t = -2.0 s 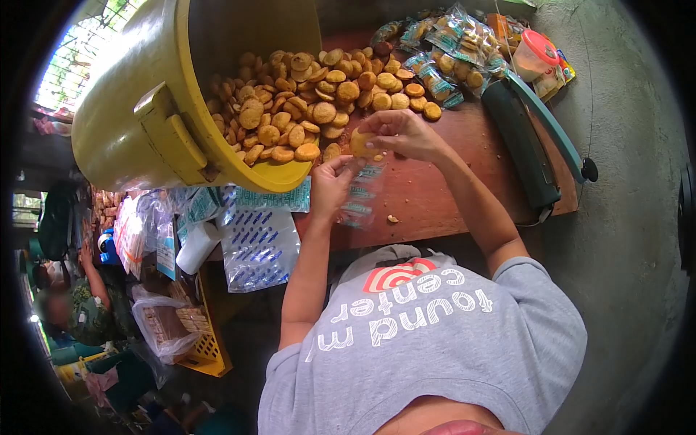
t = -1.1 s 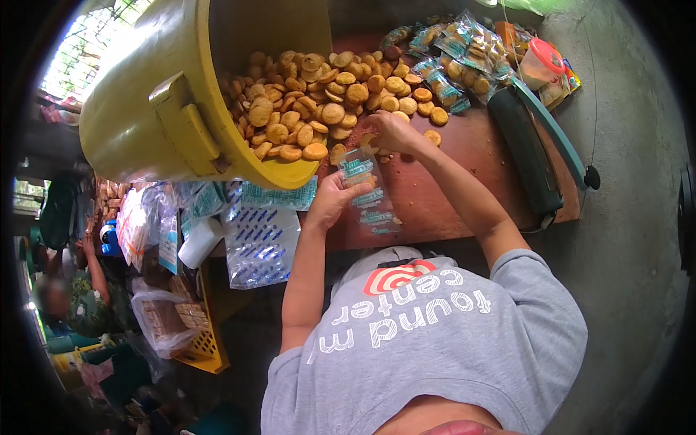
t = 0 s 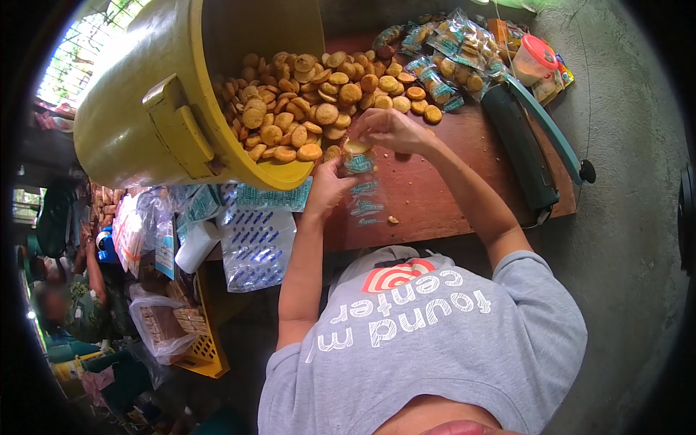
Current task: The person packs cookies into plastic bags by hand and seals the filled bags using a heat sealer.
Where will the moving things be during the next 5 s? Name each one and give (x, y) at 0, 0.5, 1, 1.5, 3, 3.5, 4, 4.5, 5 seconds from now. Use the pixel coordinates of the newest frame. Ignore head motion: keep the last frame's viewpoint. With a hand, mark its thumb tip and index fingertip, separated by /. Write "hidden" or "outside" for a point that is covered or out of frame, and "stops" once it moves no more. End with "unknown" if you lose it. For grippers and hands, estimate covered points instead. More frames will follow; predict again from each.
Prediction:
clear plastic bag with teal print: (362, 187) (368, 193) (360, 183) (367, 182) (395, 177) (424, 180) (446, 177) (465, 173) (507, 174)
round golden cookies: (357, 147) (358, 171) hidden hidden hidden hidden hidden hidden hidden
round golden cookies: hidden hidden hidden (403, 141) (409, 141) (432, 160) hidden hidden hidden
left hand: (369, 177)/(363, 160) (369, 169)/(366, 160) (366, 159)/(370, 155) (385, 182)/(379, 169) (415, 182)/(408, 161) (444, 182)/(440, 164) (466, 187)/(460, 168) (482, 173)/(475, 167) (511, 189)/(508, 172)
right hand: (364, 142)/(354, 138) (352, 155)/(352, 150) (353, 138)/(364, 139) (403, 142)/(399, 130) (418, 132)/(414, 128) (446, 138)/(442, 137) (468, 143)/(461, 142) (481, 149)/(478, 141) (535, 170)/(537, 173)

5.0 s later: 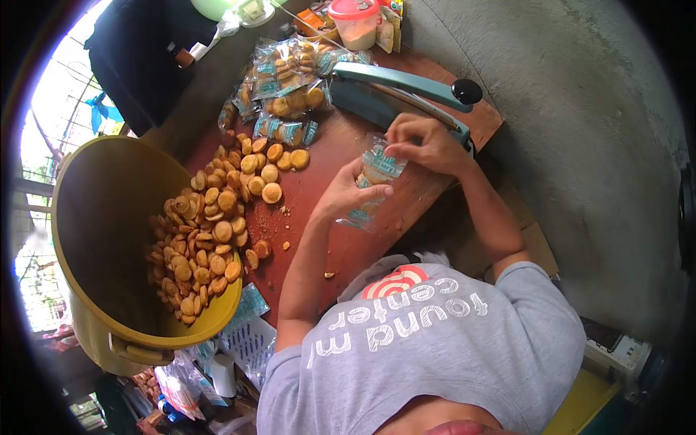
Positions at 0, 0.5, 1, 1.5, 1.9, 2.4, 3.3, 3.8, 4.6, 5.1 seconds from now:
clear plastic bag with teal print: (373, 181) (397, 134) (393, 139) (392, 139) (391, 138) (295, 211) hidden hidden hidden hidden
clear plastic bag with teal print: hidden hidden hidden hidden hidden hidden hidden (226, 363) (290, 292) (287, 298)
round golden cookie: hidden hidden hidden hidden hidden hidden (250, 263) (249, 257) (239, 273) (268, 284)
left hand: (390, 188)/(382, 168) (415, 123)/(409, 133) (405, 116)/(406, 132) (392, 141)/(392, 146) (388, 153)/(386, 146) (297, 254)/(288, 235) (225, 328)/(226, 330) (201, 360)/(195, 353) (265, 271)/(265, 266) (273, 278)/(278, 269)
right hand: (394, 155)/(402, 153) (431, 45)/(432, 40) (449, 96)/(444, 95) (449, 98)/(443, 93) (444, 85)/(440, 74) (287, 200)/(280, 181) (246, 228)/(240, 218) (254, 258)/(239, 248) (251, 262)/(237, 259) (267, 269)/(261, 266)

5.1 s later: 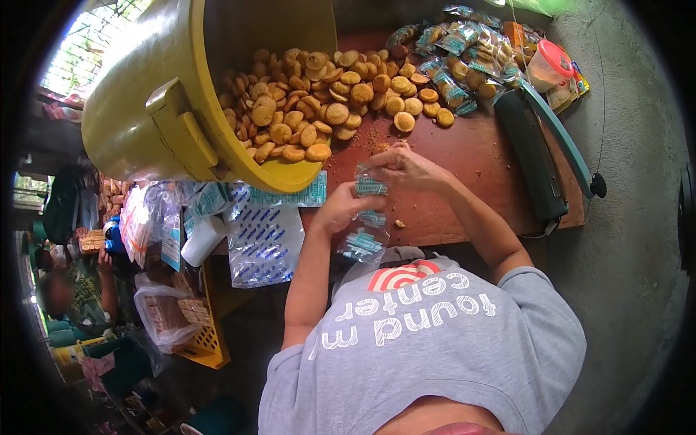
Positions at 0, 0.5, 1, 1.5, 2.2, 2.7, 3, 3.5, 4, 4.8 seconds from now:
clear plastic bag with teal print: (368, 215) (369, 186) (372, 187) (376, 184) (375, 176) (370, 182) (369, 182) (372, 179) (375, 178) (355, 173)
round golden cookies: (403, 122) (400, 127) (377, 156) hidden hidden hidden hidden hidden hidden hidden
round golden cookies: hidden hidden hidden hidden hidden (388, 115) (391, 117) (380, 134) hidden hidden
left hand: (376, 188)/(380, 185) (379, 179)/(378, 168) (385, 176)/(385, 163) (382, 174)/(388, 167) (391, 185)/(387, 160) (387, 186)/(383, 165) (386, 186)/(380, 163) (390, 186)/(385, 164) (388, 172)/(387, 160) (368, 179)/(367, 159)
right hand: (373, 177)/(365, 169) (398, 128)/(401, 113) (382, 142)/(380, 137) (382, 126)/(381, 121) (381, 133)/(377, 129) (381, 115)/(378, 110) (393, 124)/(391, 108) (387, 122)/(382, 111) (374, 152)/(375, 147) (382, 156)/(372, 144)

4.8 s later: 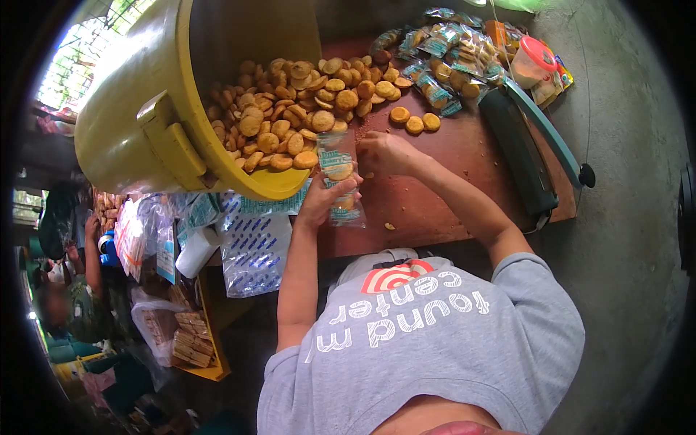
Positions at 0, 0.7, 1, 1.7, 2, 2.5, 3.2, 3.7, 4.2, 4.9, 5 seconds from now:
clear plastic bag with teal print: (341, 178) (368, 174) (402, 167) (520, 167) (518, 168) (520, 166) (509, 155) (411, 81) hidden hidden hidden
clear plastic bag with teal print: hidden hidden hidden hidden hidden hidden hidden hidden hidden (253, 262) (292, 264)
clear plastic bag with teal print: hidden hidden hidden hidden hidden hidden hidden hidden hidden (256, 267) (295, 272)
round golden cookies: hidden hidden hidden (426, 119) (426, 119) (426, 119) (426, 119) (426, 119) (419, 124) (411, 130) (404, 131)
left hand: (354, 183)/(353, 164) (377, 166)/(377, 161) (413, 164)/(412, 158) (540, 165)/(530, 172) (546, 160)/(533, 170) (529, 168)/(516, 173) (500, 173)/(497, 161) (347, 210)/(342, 188) (254, 206)/(237, 209) (235, 226)/(220, 213) (285, 228)/(270, 211)
right hand: (368, 160)/(357, 149) (367, 143)/(370, 138) (409, 141)/(410, 136) (592, 139)/(596, 132) (568, 164)/(571, 158) (570, 174)/(568, 162) (549, 148)/(559, 136) (432, 82)/(440, 59) (379, 128)/(378, 106) (414, 137)/(414, 118) (407, 140)/(406, 122)

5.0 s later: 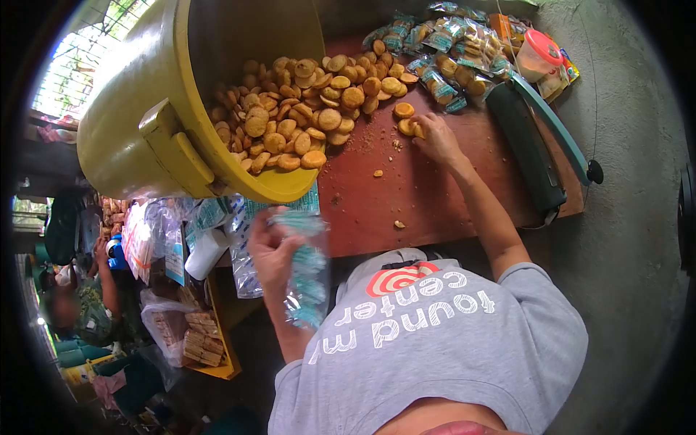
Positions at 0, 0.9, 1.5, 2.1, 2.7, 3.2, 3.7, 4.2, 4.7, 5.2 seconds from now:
clear plastic bag with teal print: (303, 266) (386, 193) (385, 191) (375, 181) (373, 170) (375, 175) (361, 177) (362, 169) (362, 171) (369, 173)
clear plastic bag with teal print: (307, 274) (390, 205) stops
round golden cookies: (412, 128) (380, 142) (379, 143) hidden hidden hidden hidden hidden hidden hidden
round golden cookie: hidden hidden hidden hidden hidden (375, 110) (362, 110) (358, 151) (361, 152) hidden
left hand: (295, 230)/(280, 213) (381, 159)/(382, 157) (387, 163)/(388, 158) (381, 176)/(385, 170) (377, 170)/(376, 153) (376, 172)/(379, 159) (376, 178)/(368, 157) (381, 175)/(373, 158) (381, 176)/(372, 163) (378, 158)/(377, 153)
right hand: (414, 137)/(413, 119) (383, 139)/(379, 129) (383, 140)/(379, 132) (372, 134)/(362, 126) (376, 117)/(360, 112) (365, 146)/(370, 146) (365, 110)/(360, 102) (365, 117)/(362, 111) (374, 103)/(361, 95) (365, 138)/(359, 131)

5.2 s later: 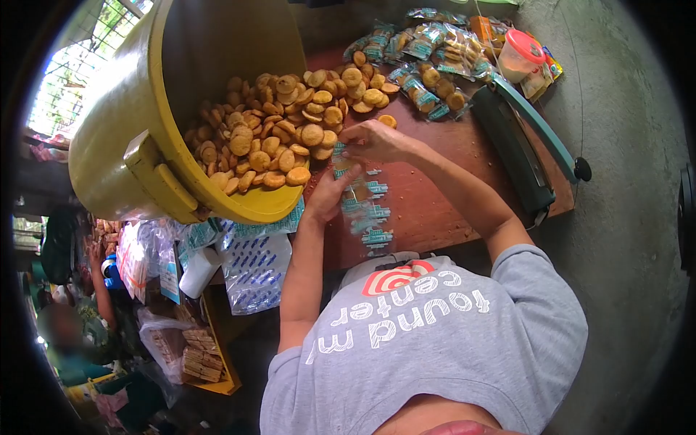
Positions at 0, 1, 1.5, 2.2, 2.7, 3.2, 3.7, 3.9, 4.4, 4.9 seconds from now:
clear plastic bag with teal print: (352, 187) (367, 177) (468, 166) (508, 162) (510, 166) (511, 162) (413, 148) (433, 16) hidden hidden
clear plastic bag with teal print: (376, 214) (376, 214) (376, 214) (376, 214) (376, 214) (376, 214) (376, 214) (375, 213) (373, 208) (345, 202)
left hand: (361, 172)/(360, 167) (381, 164)/(381, 159) (476, 169)/(474, 163) (538, 153)/(528, 164) (513, 167)/(503, 166) (506, 171)/(498, 161) (368, 179)/(353, 166) (368, 188)/(352, 175) (366, 185)/(364, 176) (339, 173)/(345, 178)
right hand: (347, 153)/(341, 146) (366, 150)/(367, 145) (487, 146)/(485, 136) (565, 157)/(566, 152) (564, 166)/(563, 155) (564, 153)/(566, 143) (414, 133)/(410, 108) (429, 21)/(443, 3) (329, 76)/(324, 67) (370, 103)/(365, 93)

